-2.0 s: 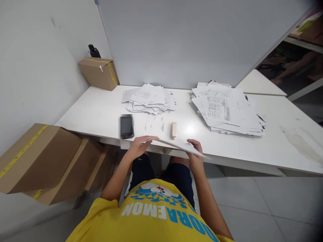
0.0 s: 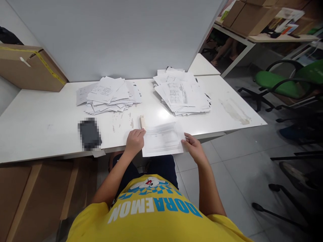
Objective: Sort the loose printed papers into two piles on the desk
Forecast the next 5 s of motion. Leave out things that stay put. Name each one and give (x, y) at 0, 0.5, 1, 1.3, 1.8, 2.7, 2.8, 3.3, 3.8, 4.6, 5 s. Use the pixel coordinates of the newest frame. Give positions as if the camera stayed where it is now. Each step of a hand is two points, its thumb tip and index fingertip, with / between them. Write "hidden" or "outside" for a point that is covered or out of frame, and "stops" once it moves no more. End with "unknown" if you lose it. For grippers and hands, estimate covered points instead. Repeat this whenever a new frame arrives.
printed sheets with a grey table: (163, 139) (207, 76) (183, 87) stops
printed sheets with handwritten notes: hidden hidden hidden hidden (106, 86) (113, 86) (113, 86) (113, 87) (111, 86) (115, 96) (134, 115)
left hand: (140, 135)/(146, 132) (144, 131)/(148, 123) (146, 131)/(147, 120) (145, 131)/(146, 125) (113, 100)/(102, 91) (112, 100)/(112, 93) (112, 100)/(112, 93) (112, 102)/(112, 94) (112, 99)/(107, 92) (119, 110)/(115, 114) (133, 125)/(132, 130)
right hand: (181, 139)/(180, 134) (213, 97)/(214, 92) (195, 99)/(200, 95) (183, 123)/(191, 118) (179, 120)/(189, 114) (181, 119)/(187, 114) (181, 119)/(187, 114) (182, 119)/(187, 114) (181, 120)/(186, 114) (173, 120)/(170, 117) (145, 112)/(142, 113)

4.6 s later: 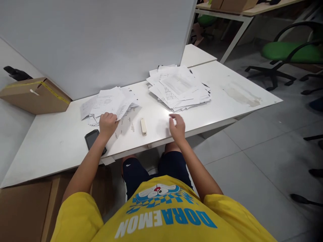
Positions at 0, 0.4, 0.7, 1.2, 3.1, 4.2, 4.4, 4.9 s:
printed sheets with handwritten notes: (112, 106) (132, 119) (134, 125) (144, 139) (131, 182) (145, 136) (156, 149) (166, 145)
left hand: (119, 118)/(116, 122) (133, 130)/(134, 134) (136, 139)/(137, 135) (124, 141)/(120, 138) (119, 172)/(119, 163) (128, 145)/(126, 145) (134, 149)/(127, 141) (145, 128)/(144, 119)
right hand: (171, 117)/(169, 114) (141, 115)/(140, 116) (144, 122)/(144, 117) (153, 132)/(154, 127) (128, 174)/(121, 165) (162, 134)/(161, 134) (172, 142)/(170, 140) (181, 143)/(178, 135)

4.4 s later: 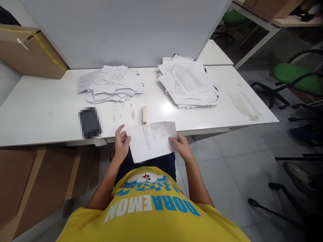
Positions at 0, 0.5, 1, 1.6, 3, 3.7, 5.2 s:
printed sheets with handwritten notes: (152, 141) (163, 138) (164, 135) (212, 77) (189, 80) stops
printed form sheets with a small table: hidden hidden hidden hidden (112, 77) (113, 79) (128, 107)
left hand: (130, 135)/(125, 126) (145, 117)/(147, 107) (150, 116)/(151, 117) (147, 115)/(150, 117) (114, 88)/(110, 80) (118, 91)/(119, 87) (122, 125)/(129, 125)
right hand: (169, 137)/(167, 134) (178, 139)/(176, 132) (178, 136)/(177, 130) (223, 93)/(228, 82) (183, 103)/(187, 96) (183, 103)/(186, 98) (147, 103)/(144, 99)

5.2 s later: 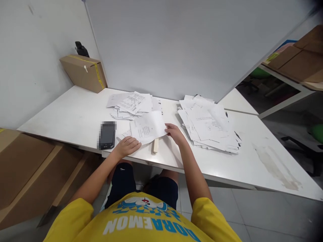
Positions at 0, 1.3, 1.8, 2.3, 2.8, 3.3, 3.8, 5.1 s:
printed form sheets with a small table: (146, 128) (196, 143) (197, 145) (175, 170) (175, 171) (176, 168) (176, 167) (216, 120)
left hand: (137, 144)/(143, 146) (171, 143)/(168, 135) (173, 146)/(171, 141) (158, 140)/(161, 133) (163, 140)/(167, 139) (164, 140)/(167, 139) (164, 141)/(166, 144) (162, 139)/(164, 141)
right hand: (165, 130)/(163, 125) (215, 149)/(216, 147) (210, 153)/(211, 151) (195, 174)/(195, 170) (195, 176)/(195, 172) (197, 175)/(196, 171) (196, 175)/(195, 172) (214, 132)/(231, 133)

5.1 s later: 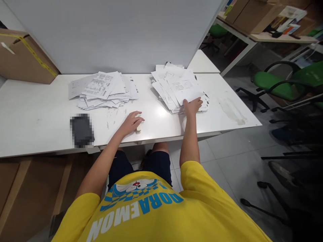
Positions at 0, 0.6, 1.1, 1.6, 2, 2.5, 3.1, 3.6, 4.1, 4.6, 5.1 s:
white sheets with a blank back: (100, 85) (100, 85) (100, 88) (99, 83) (98, 86) (103, 82) (128, 160) (139, 136) (140, 146) (162, 148) (158, 143)
left hand: (141, 119)/(144, 121) (123, 106)/(120, 96) (101, 102)/(105, 102) (106, 100)/(103, 90) (104, 99)/(105, 94) (101, 90)/(103, 84) (105, 146)/(95, 134) (115, 145)/(99, 130) (116, 147)/(118, 143) (135, 128)/(134, 118) (143, 122)/(145, 117)
right hand: (186, 100)/(199, 96) (184, 110)/(192, 109) (181, 113)/(188, 110) (180, 113)/(187, 109) (179, 113)/(187, 109) (181, 111)/(187, 107) (147, 149)/(144, 138) (156, 132)/(156, 131) (157, 141)/(156, 136) (176, 147)/(175, 143) (172, 142)/(171, 139)

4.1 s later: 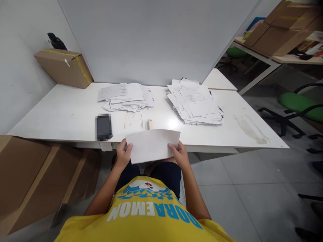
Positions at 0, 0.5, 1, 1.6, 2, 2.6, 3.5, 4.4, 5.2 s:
white sheets with a blank back: (152, 145) (172, 152) (169, 148) (170, 148) (203, 106) (195, 106) (195, 103) stops
mostly blank white sheet: hidden hidden hidden hidden (132, 91) (132, 91) (127, 93) (136, 91) (139, 100)
sheet with printed text columns: (113, 92) (113, 92) (113, 92) (113, 92) (113, 92) (113, 92) (113, 92) (107, 95) (108, 66)
left hand: (131, 143)/(133, 140) (149, 129)/(149, 121) (156, 125)/(158, 121) (155, 125)/(157, 120) (153, 128)/(156, 123) (152, 129)/(154, 126) (153, 131)/(154, 130) (118, 106)/(119, 100) (98, 81)/(102, 82)
right hand: (169, 144)/(167, 140) (187, 153)/(186, 150) (183, 148)/(182, 146) (186, 147)/(185, 146) (219, 116)/(219, 115) (204, 114)/(206, 110) (126, 99)/(125, 100) (151, 100)/(148, 101) (156, 100)/(153, 100)

